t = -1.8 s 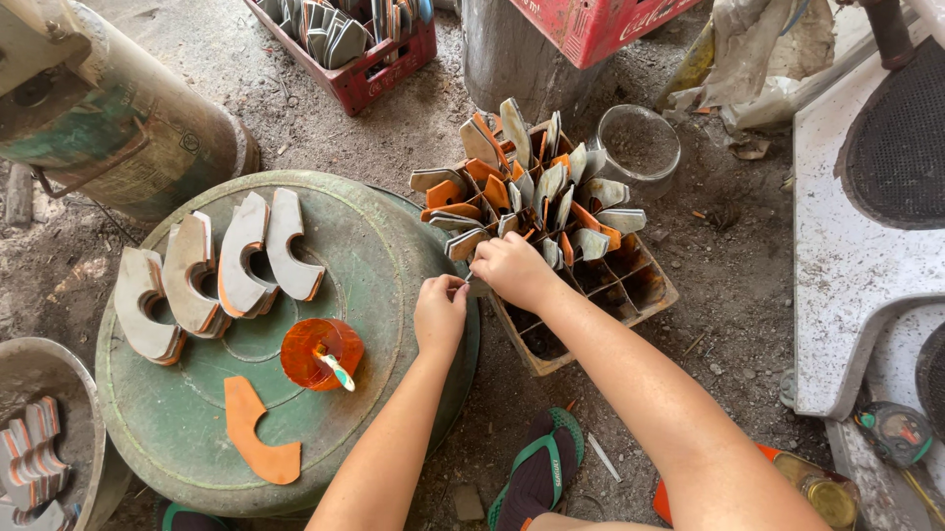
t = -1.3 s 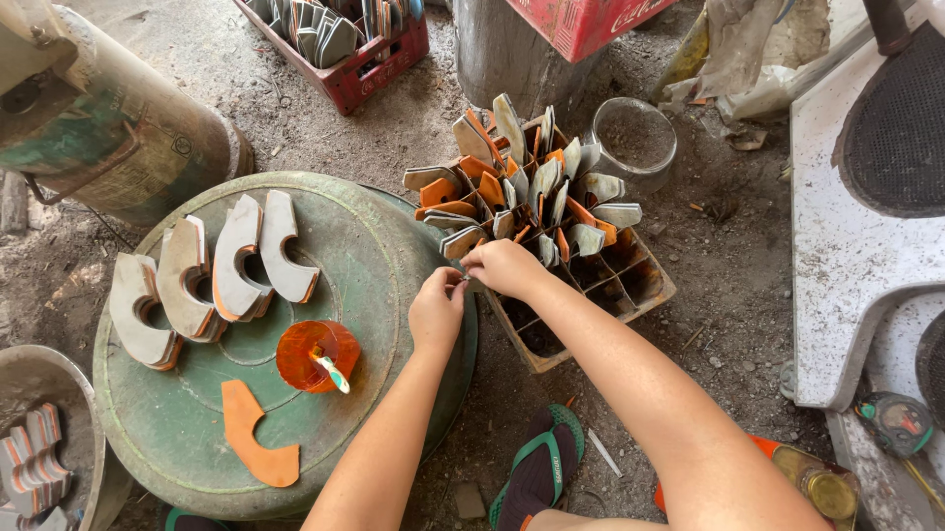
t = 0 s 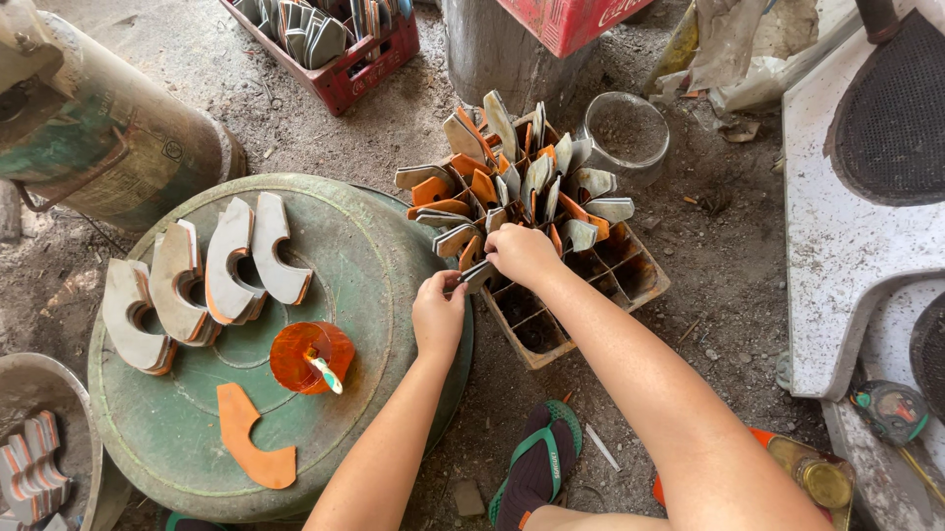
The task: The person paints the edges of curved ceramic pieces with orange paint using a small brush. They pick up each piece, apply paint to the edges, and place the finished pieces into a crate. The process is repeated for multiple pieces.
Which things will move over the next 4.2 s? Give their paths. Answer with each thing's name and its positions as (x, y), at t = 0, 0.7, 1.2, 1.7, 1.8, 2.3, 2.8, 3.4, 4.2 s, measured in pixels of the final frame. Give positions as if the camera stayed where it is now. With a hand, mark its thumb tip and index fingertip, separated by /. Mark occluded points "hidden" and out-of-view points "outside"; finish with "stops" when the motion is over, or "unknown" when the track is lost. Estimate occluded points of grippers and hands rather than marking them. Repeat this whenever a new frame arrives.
bunch of grey curved pieces: (475, 273) (477, 272) (476, 273) (476, 271) (476, 271) (471, 272) (472, 269) (469, 270) (451, 277)
left hand: (463, 284)/(456, 275) (466, 284)/(464, 272) (458, 282)/(454, 278) (459, 278)/(452, 279) (460, 281)/(453, 282) (465, 289)/(457, 285) (463, 280)/(455, 278) (459, 281)/(450, 281) (444, 287)/(433, 271)
right hand: (489, 259)/(493, 253) (488, 260)/(493, 255) (490, 258)/(493, 254) (489, 258)/(493, 254) (490, 258)/(492, 253) (487, 264)/(491, 258) (487, 265)/(492, 259) (484, 268)/(488, 263) (457, 274)/(471, 270)

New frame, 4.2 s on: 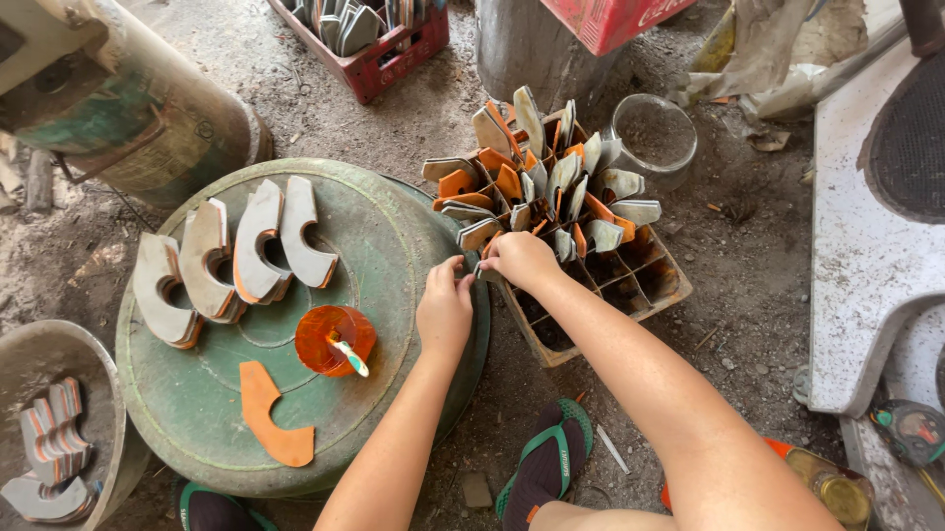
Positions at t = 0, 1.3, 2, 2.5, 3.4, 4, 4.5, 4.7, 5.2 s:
orange curved piece: (263, 425) (294, 344) (249, 325) (263, 340) (257, 365) (242, 326) (231, 332) (223, 333) (206, 347)
green and white toothbrush: (351, 355) (376, 306) (358, 338) (369, 344) (378, 349) (378, 338) (368, 336) (356, 346) (362, 348)
bunch of grey curved pieces: (478, 268) (475, 304) stops
left hand: (469, 278)/(458, 261) (319, 354)/(303, 353) (270, 328)/(281, 322) (294, 355)/(302, 338) (282, 378)/(290, 358) (262, 343)/(277, 324) (260, 347)/(274, 328) (252, 348)/(265, 328) (236, 361)/(250, 340)
right hand: (481, 266)/(494, 263) (399, 296)/(399, 292) (387, 346)/(401, 332) (403, 353)/(410, 345) (409, 364)/(420, 359) (413, 360)/(424, 352) (406, 359)/(403, 339) (403, 370)/(401, 347) (401, 356)/(400, 345)

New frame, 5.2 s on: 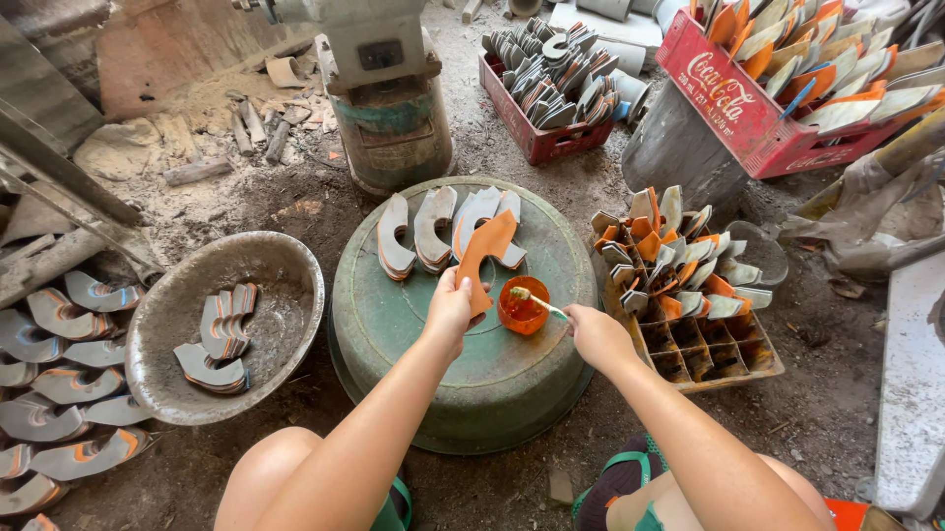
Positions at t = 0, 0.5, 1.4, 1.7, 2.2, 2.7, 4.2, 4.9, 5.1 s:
orange curved piece: (474, 257) (480, 272) (500, 276) (499, 274) (498, 260) (482, 260) (493, 262) (495, 256) (498, 271)
green and white toothbrush: (543, 304) (560, 295) (568, 284) (548, 294) (551, 302) (543, 289) (561, 276) (574, 264) (567, 268)
left hand: (466, 280)/(473, 270) (474, 294)/(480, 285) (485, 296)/(493, 289) (483, 295)/(490, 287) (481, 286)/(484, 277) (468, 283)/(476, 277) (480, 285)/(487, 278) (473, 266)/(480, 272) (479, 279)/(472, 278)
right hand: (571, 318)/(566, 313) (579, 318)/(580, 303) (575, 310)/(580, 299) (562, 320)/(565, 306) (569, 318)/(561, 313) (565, 312)/(563, 298) (575, 303)/(578, 288) (586, 294)/(588, 283) (584, 296)/(579, 289)

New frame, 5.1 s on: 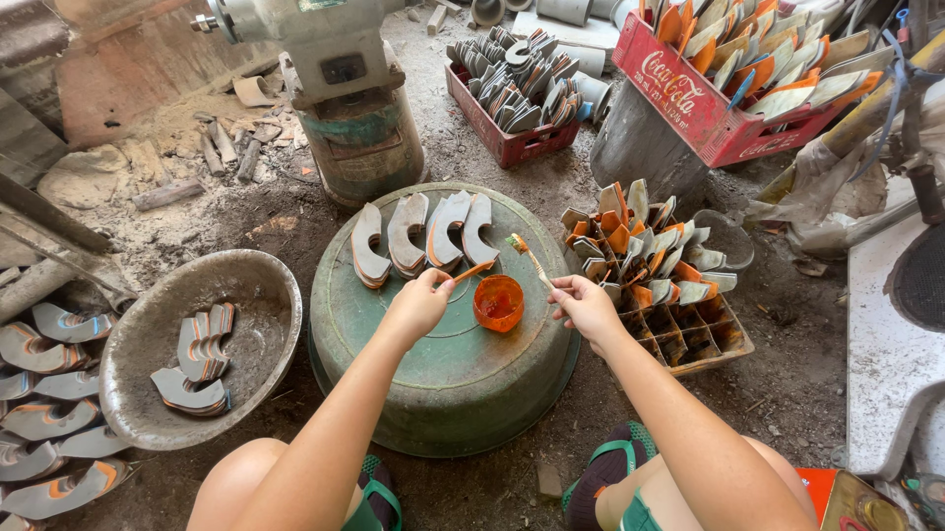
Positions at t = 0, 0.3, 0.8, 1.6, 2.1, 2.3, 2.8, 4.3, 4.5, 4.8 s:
orange curved piece: (470, 273) (480, 271) (455, 248) (474, 273) (479, 270) (486, 272) (488, 270) (487, 255) (476, 249) (478, 248)
green and white toothbrush: (537, 265) (543, 279) (526, 285) (523, 282) (517, 283) (523, 274) (537, 262) (536, 254) (510, 276) (509, 275)
left hand: (451, 282)/(445, 281) (457, 284)/(458, 280) (438, 271)/(426, 257) (451, 314)/(454, 284) (449, 310)/(456, 281) (451, 309)/(460, 280) (454, 308)/(462, 280) (461, 303)/(464, 270) (455, 296)/(453, 263) (455, 296)/(451, 252)
right hand: (555, 292)/(550, 285) (561, 298)/(555, 296) (553, 303)/(545, 295) (546, 300)/(543, 287) (543, 298)/(538, 290) (548, 290)/(544, 284) (559, 285)/(553, 275) (555, 277)/(552, 266) (537, 297)/(530, 288) (542, 291)/(533, 284)

